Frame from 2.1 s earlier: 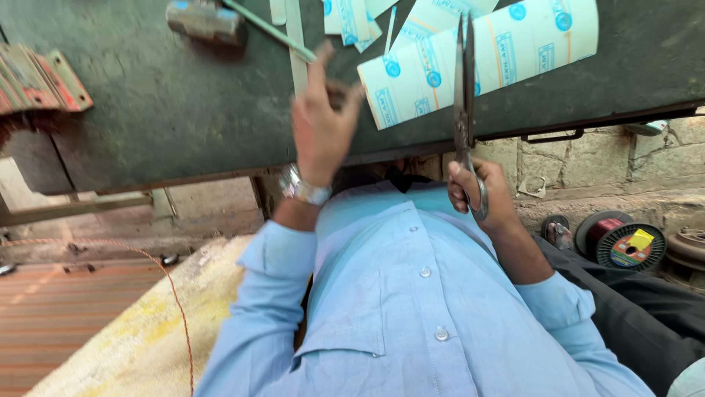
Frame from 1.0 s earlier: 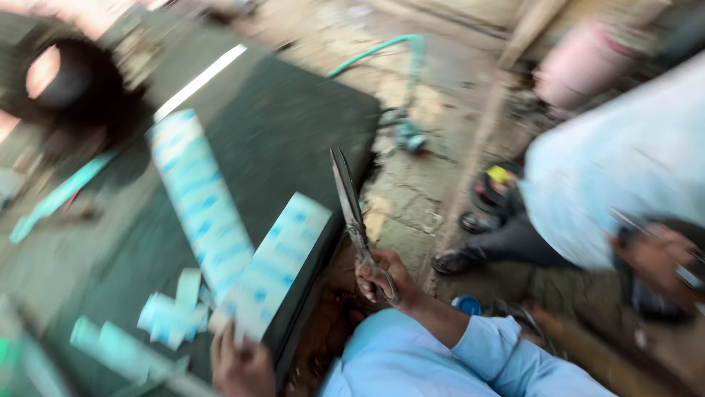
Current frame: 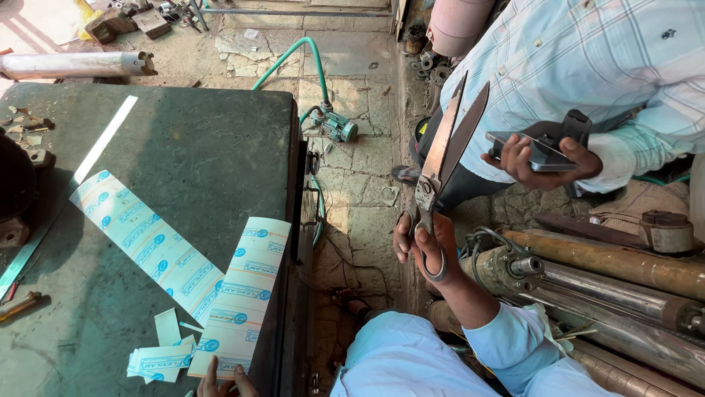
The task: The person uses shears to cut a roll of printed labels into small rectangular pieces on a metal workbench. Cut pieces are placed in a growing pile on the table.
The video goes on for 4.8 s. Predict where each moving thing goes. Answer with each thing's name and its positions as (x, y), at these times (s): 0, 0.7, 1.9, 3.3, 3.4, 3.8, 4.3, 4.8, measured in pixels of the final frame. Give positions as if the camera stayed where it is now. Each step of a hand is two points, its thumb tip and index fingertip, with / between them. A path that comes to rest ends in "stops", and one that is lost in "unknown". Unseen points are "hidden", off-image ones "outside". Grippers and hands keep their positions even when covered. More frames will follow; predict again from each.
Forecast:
large metal shears: (427, 187) (458, 191) (323, 279) (276, 343) (270, 352) (254, 358) (248, 361) (249, 355)
shorter printed label strip: (242, 298) (242, 298) (242, 298) (85, 389) outside outside outside (119, 393)
left hand: (230, 362)/(201, 357) (227, 365)/(201, 361) (213, 375)/(193, 373) (151, 391)/(117, 391) (148, 396)/outside outside (173, 396)/outside (178, 389)/outside
right hand: (424, 235)/(403, 231) (446, 222)/(419, 224) (335, 315)/(351, 308) (315, 361)/(317, 355) (310, 367)/(312, 362) (293, 380)/(299, 367) stops

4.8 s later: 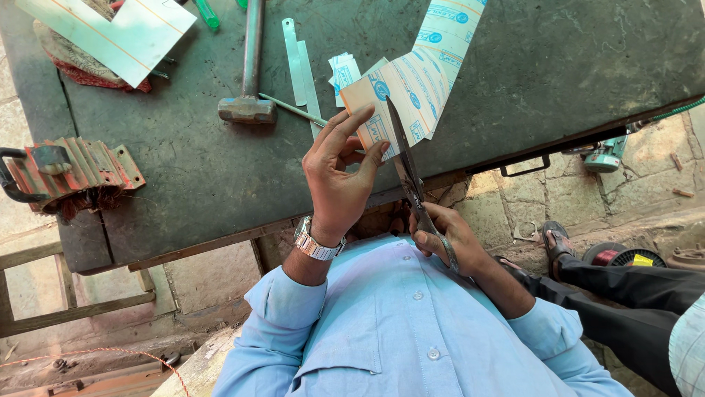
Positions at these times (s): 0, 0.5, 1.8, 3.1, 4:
large metal shears: (411, 186) (416, 188) (417, 187) (453, 169) (432, 171)
shorter printed label strip: (401, 101) (407, 100) (406, 105) (457, 85) (462, 81)
left hand: (386, 145)/(370, 108) (393, 149)/(376, 103) (395, 155)/(378, 108) (353, 163)/(314, 72) (411, 115)/(362, 17)
right hand: (418, 238)/(416, 234) (418, 233)/(424, 235) (415, 230)/(425, 238) (437, 210)/(450, 223) (413, 207)/(426, 223)

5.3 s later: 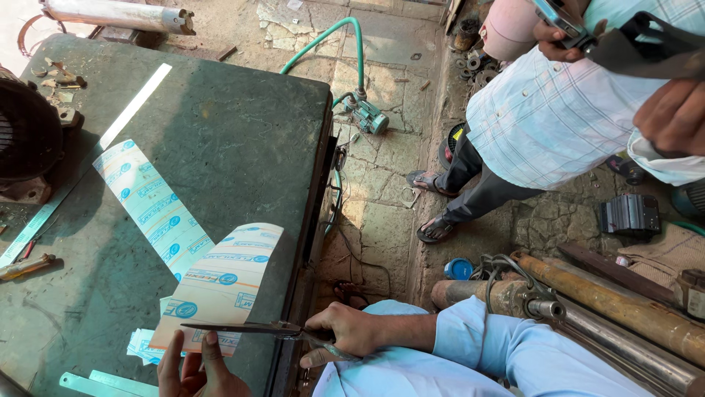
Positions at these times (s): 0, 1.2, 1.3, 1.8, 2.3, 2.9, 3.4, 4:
large metal shears: (282, 330) (272, 333) (268, 333) (270, 334) (271, 333) (272, 333) (268, 337) (268, 342)
shorter printed label strip: (218, 287) (169, 346) (166, 348) (159, 336) (154, 348) (153, 354) (170, 347) (173, 353)
left hand: (209, 334)/(175, 335) (187, 366)/(137, 374) (187, 370)/(134, 378) (194, 378)/(122, 389) (194, 384)/outside (195, 388)/outside (209, 385)/(139, 396) (210, 390)/outside
right hand: (308, 367)/(327, 353) (297, 365)/(312, 351) (295, 363)/(312, 350) (298, 364)/(312, 350) (298, 364)/(312, 350) (300, 365)/(315, 353) (298, 373)/(304, 353) (297, 373)/(308, 356)

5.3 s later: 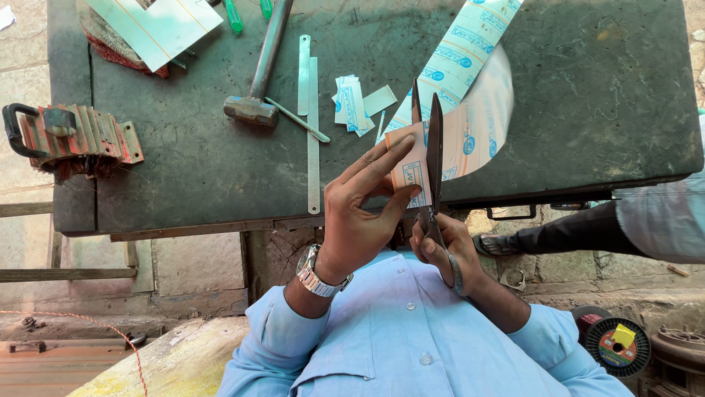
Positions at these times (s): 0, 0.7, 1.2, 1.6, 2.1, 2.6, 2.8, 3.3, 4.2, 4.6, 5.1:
large metal shears: (431, 203) (429, 204) (428, 201) (433, 197) (433, 196) (430, 189) (425, 172) (466, 175) (510, 211) (489, 221) (451, 232)
shorter printed label strip: (465, 132) (458, 129) (451, 121) (476, 127) (484, 86) (460, 61) (456, 68) (456, 68) (491, 77) (579, 71) outside
small rectangular label piece: hidden hidden hidden hidden hidden (412, 166) (390, 156) (336, 101) stops
left hand: (413, 192)/(408, 141) (414, 193)/(408, 141) (413, 199)/(411, 147) (419, 199)/(413, 146) (421, 198)/(415, 144) (416, 191)/(410, 139) (394, 173)/(381, 129) (424, 172)/(409, 129) (452, 160)/(462, 140) (451, 154)/(470, 132) (437, 125)/(434, 88)
right hand: (423, 245)/(420, 242) (421, 241)/(420, 245) (419, 240)/(417, 240) (431, 237)/(418, 234) (426, 229)/(420, 233) (418, 218)/(418, 228) (417, 207)/(419, 221) (457, 204)/(458, 222) (492, 231)/(477, 243) (469, 243)/(465, 254) (437, 265)/(444, 266)

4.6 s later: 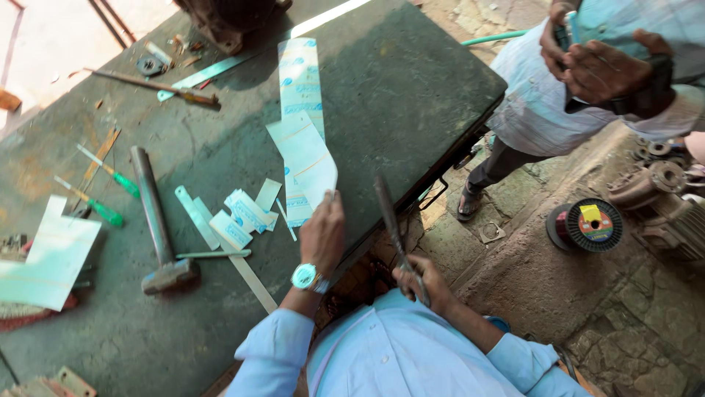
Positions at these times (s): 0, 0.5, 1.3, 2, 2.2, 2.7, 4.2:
large metal shears: (397, 243) (375, 275) (342, 277) (330, 275) (330, 275) (329, 274) (306, 319)
shorter printed label strip: (305, 160) (303, 147) (19, 354) outside outside outside hidden
left hand: (331, 218)/(331, 194) (281, 226)/(256, 207) (281, 261)/(253, 239) (273, 269)/(239, 248) (273, 270)/(239, 248) (274, 270)/(240, 250) (212, 371)/(156, 372)
right hand: (394, 271)/(402, 279) (382, 311)/(393, 303) (358, 320)/(359, 310) (347, 322)/(351, 310) (347, 322)/(351, 310) (347, 322)/(352, 308) (327, 364)/(332, 338)

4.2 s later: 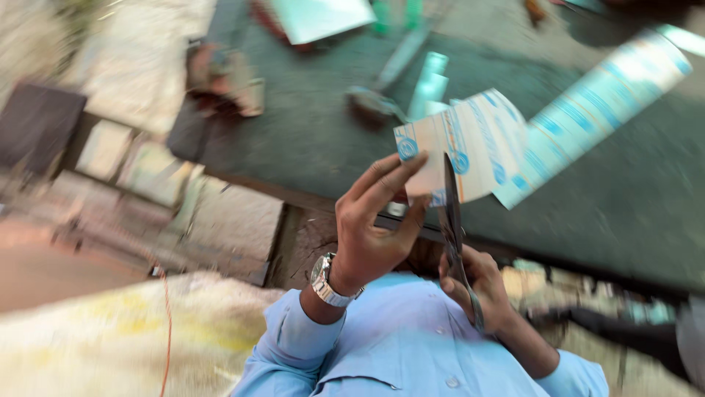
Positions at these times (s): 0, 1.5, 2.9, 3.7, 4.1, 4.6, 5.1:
large metal shears: (454, 240) (387, 238) (486, 254) (485, 252) (482, 252) (481, 252) (491, 255)
shorter printed label strip: (463, 148) (316, 178) (564, 168) (563, 169) (566, 172) (576, 173) (589, 198)
left hand: (424, 198)/(419, 155) (320, 217)/(286, 187) (501, 211)/(508, 164) (500, 214)/(506, 160) (499, 214)/(507, 162) (500, 218)/(505, 164) (502, 236)/(511, 183)
right hand: (438, 284)/(444, 272) (384, 288)/(396, 273) (467, 300)/(464, 297) (463, 296)/(461, 298) (459, 292)/(460, 297) (457, 293)/(459, 298) (469, 302)/(461, 284)

